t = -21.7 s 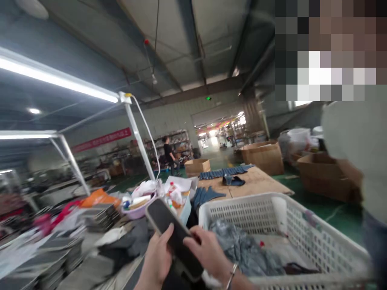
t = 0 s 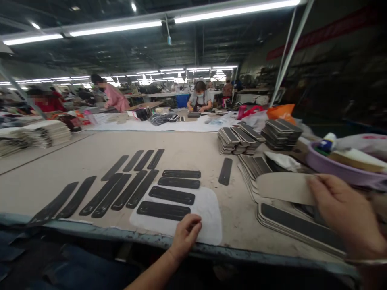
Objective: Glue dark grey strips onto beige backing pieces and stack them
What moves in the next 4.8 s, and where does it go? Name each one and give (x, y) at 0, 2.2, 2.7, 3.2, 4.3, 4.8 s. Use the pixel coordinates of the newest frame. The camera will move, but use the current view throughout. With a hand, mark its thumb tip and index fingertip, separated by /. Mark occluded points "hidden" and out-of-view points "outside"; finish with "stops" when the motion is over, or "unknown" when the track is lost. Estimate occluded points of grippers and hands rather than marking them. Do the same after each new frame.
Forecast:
beige backing piece: (288, 188) hidden (226, 226) (227, 239) (224, 230) (225, 229)
dark grey strip: (155, 159) (163, 149) (185, 177) (226, 230) (225, 225) (227, 225)
left hand: (200, 226)/(202, 223) (155, 154)/(155, 153) unknown

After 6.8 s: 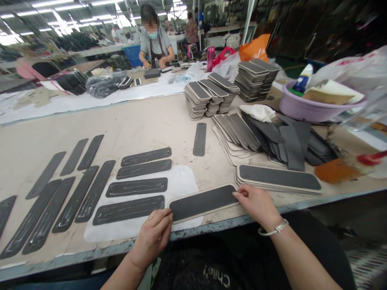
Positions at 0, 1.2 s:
right hand: (236, 192)/(237, 195) (219, 214)/(221, 189)

